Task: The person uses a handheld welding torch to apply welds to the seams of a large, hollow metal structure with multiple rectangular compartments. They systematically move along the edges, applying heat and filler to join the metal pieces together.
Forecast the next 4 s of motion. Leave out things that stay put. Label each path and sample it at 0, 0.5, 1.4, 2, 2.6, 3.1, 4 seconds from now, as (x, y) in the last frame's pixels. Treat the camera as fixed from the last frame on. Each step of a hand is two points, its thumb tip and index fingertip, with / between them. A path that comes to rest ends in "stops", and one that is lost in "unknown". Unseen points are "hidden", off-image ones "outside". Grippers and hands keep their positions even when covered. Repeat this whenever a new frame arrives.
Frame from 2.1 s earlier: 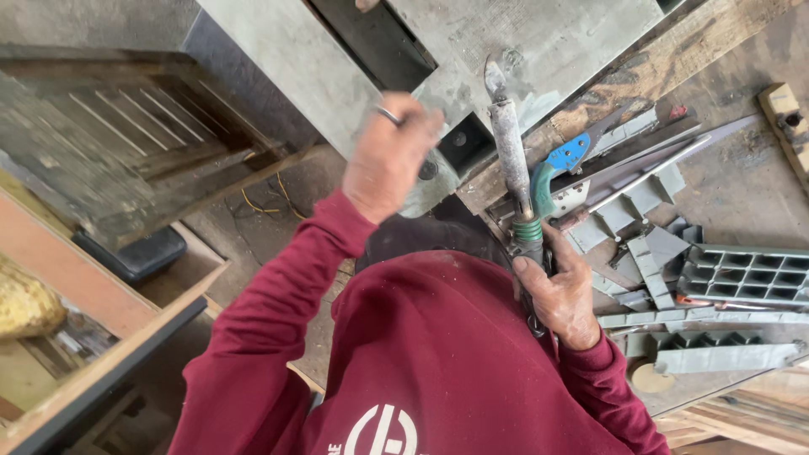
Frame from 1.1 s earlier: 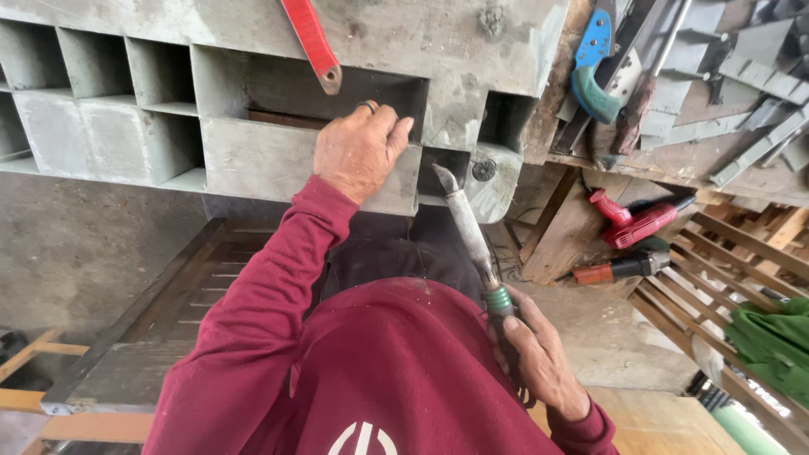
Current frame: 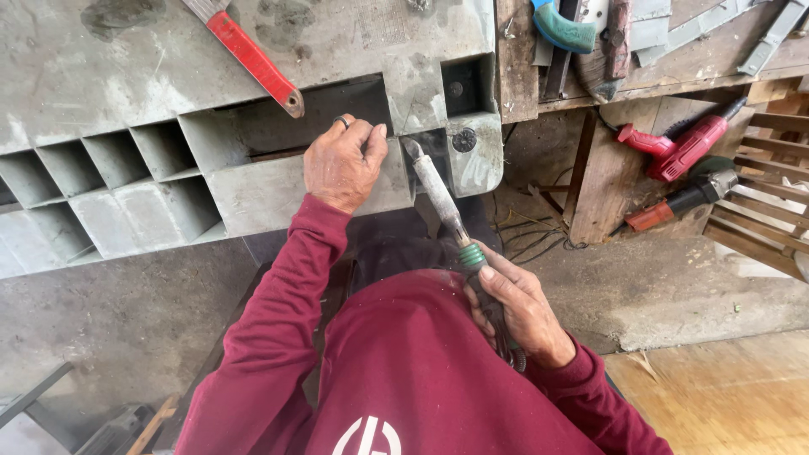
soldering iron with green and black handle: (460, 235) (461, 233) (458, 243) (446, 240) (435, 244) stops
left hand: (382, 129)/(367, 141) (391, 158)/(372, 112) (380, 212)/(376, 130) (381, 214)/(374, 127) (378, 214)/(371, 124) stops
right hand: (487, 269)/(470, 241) (494, 264)/(470, 242) (489, 275)/(457, 249) (453, 303)/(449, 249) (438, 303)/(436, 256) (434, 299)/(431, 254) (441, 297)/(429, 262)

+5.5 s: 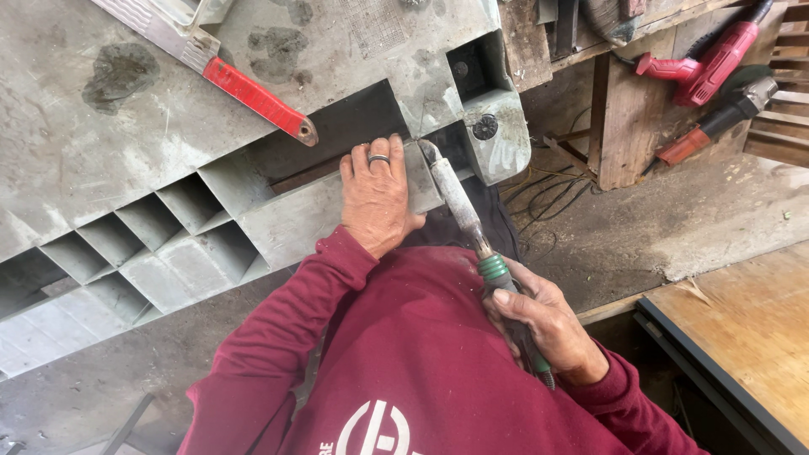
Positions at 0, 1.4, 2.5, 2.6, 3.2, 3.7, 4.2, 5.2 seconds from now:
soldering iron with green and black handle: (483, 246) (488, 216) (521, 160) (515, 151) (522, 132) (521, 130) (565, 139) (530, 189)
left hand: (420, 217)/(394, 135) (418, 211)/(388, 129) (422, 205)/(395, 125) (422, 204)/(396, 125) (419, 199)/(398, 124) (420, 198)/(400, 124) (429, 198)/(401, 120) (455, 195)/(397, 117)
right hand: (501, 292)/(483, 257) (516, 283)/(514, 213) (598, 192)/(552, 155) (612, 178)/(554, 147) (626, 154)/(550, 138) (624, 147)/(549, 126) (653, 179)/(619, 125) (567, 216)/(543, 216)

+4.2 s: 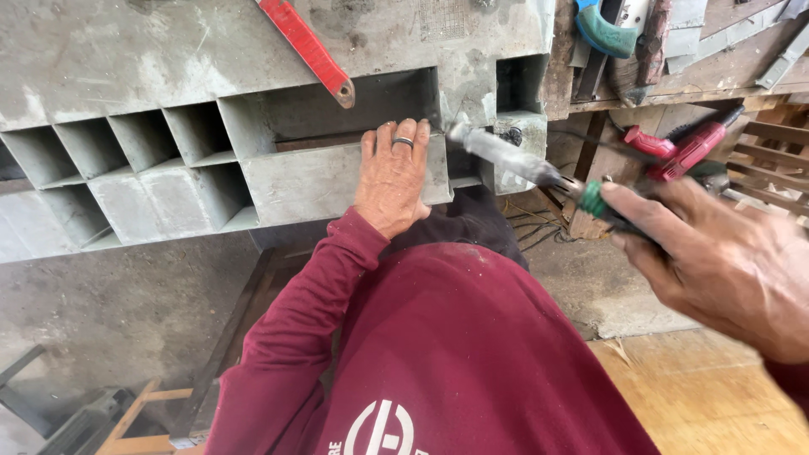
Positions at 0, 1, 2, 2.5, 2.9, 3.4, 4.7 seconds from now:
soldering iron with green and black handle: (569, 188) (523, 224) (590, 220) (593, 232) (583, 224) (553, 205) (481, 56)
crumpled gray rag: hidden hidden (483, 112) (414, 96) (421, 100) (389, 16) outside
left hand: (423, 205)/(424, 122) (449, 209)/(426, 118) (489, 144)/(475, 136) (446, 108)/(424, 102) (443, 110)/(429, 109) (399, 14)/(368, 3) (511, 123)/(506, 104)
right hand: (635, 245)/(619, 190) (551, 257)/(525, 252) (610, 267)/(583, 234) (604, 288)/(604, 242) (604, 283)/(612, 226) (575, 273)/(574, 206) (509, 146)/(524, 88)

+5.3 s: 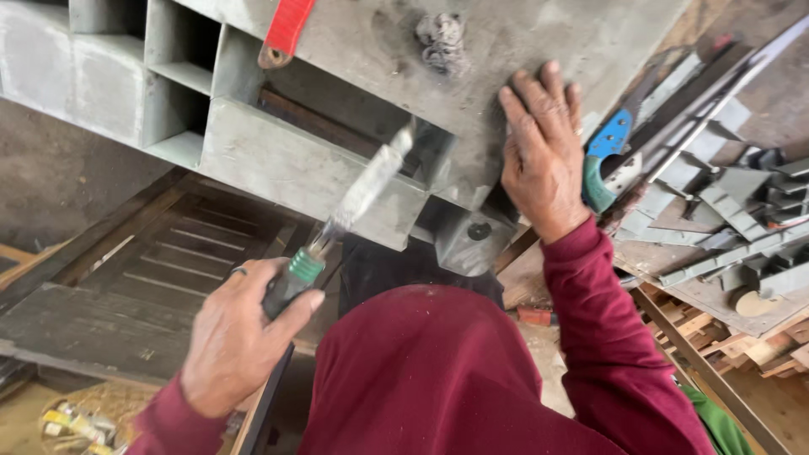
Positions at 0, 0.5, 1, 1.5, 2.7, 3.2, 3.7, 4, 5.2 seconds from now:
soldering iron with green and black handle: (324, 240) (328, 228) (342, 209) (329, 172) (362, 167) (373, 163) (364, 168) (359, 177) (366, 166)
left hand: (314, 302)/(284, 270) (288, 273)/(271, 245) (291, 245)/(276, 251) (280, 230)/(295, 221) (330, 203)/(301, 214) (333, 203)/(320, 208) (325, 212)/(320, 221) (308, 223)/(299, 225) (319, 214)/(300, 209)
right hand: (524, 132)/(505, 93) (530, 116)/(509, 92) (531, 115)/(507, 91) (536, 115)/(514, 93) (535, 113)/(516, 88) (537, 108)/(517, 87) stops

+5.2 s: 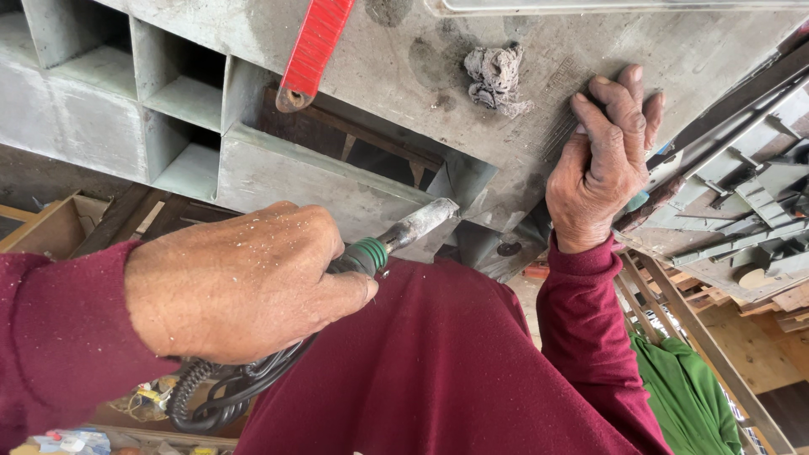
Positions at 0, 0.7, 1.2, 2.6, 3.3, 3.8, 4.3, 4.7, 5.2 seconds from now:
soldering iron with green and black handle: (387, 241) (384, 234) (430, 251) (469, 267) (467, 262) (462, 257) stops
left hand: (334, 308)/(313, 298) (320, 276)/(302, 250) (372, 324)/(341, 320) (428, 339)/(402, 324) (427, 336)/(401, 316) (408, 337)/(388, 315) (410, 337)/(390, 307) (405, 336)/(387, 301) (405, 335)/(390, 298)
right hand: (590, 128)/(573, 105) (591, 126)/(574, 105) (600, 128)/(586, 107) (603, 121)/(591, 106) (601, 119)/(592, 102) (605, 117)/(593, 102) stops

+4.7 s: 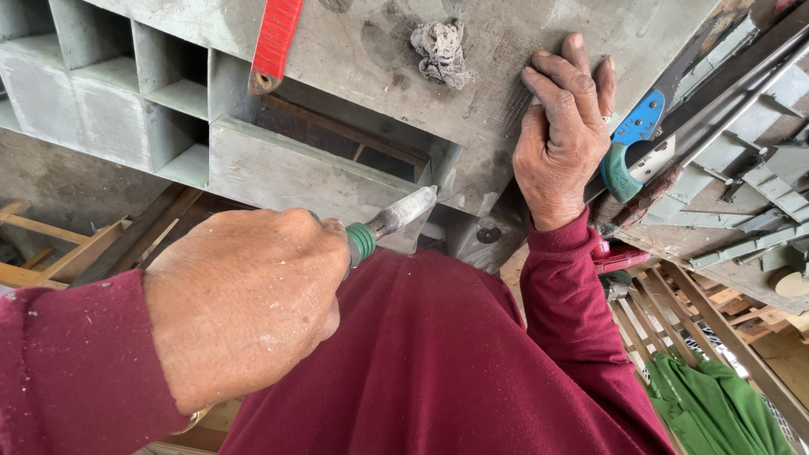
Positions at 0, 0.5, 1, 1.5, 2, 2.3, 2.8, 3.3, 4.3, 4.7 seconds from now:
soldering iron with green and black handle: (377, 230) (377, 230) (371, 233) (359, 221) (376, 211) (379, 214) (331, 264) (480, 337) (432, 348) (419, 355)
left hand: (318, 299)/(305, 268) (320, 299)/(309, 265) (313, 311)/(287, 277) (296, 289)/(277, 255) (312, 279)/(286, 267) (321, 308)/(292, 287) (308, 372)/(309, 331) (446, 418)/(455, 344) (342, 214)/(335, 209) (333, 215)/(331, 208)
right hand: (543, 99)/(523, 82) (546, 98)/(527, 83) (547, 100)/(527, 81) (555, 103)/(534, 79) (554, 100)/(532, 82) (550, 98)/(529, 81) (622, 137)/(635, 92) (455, 403)/(440, 315) (429, 382)/(451, 354) (416, 388)/(438, 355)

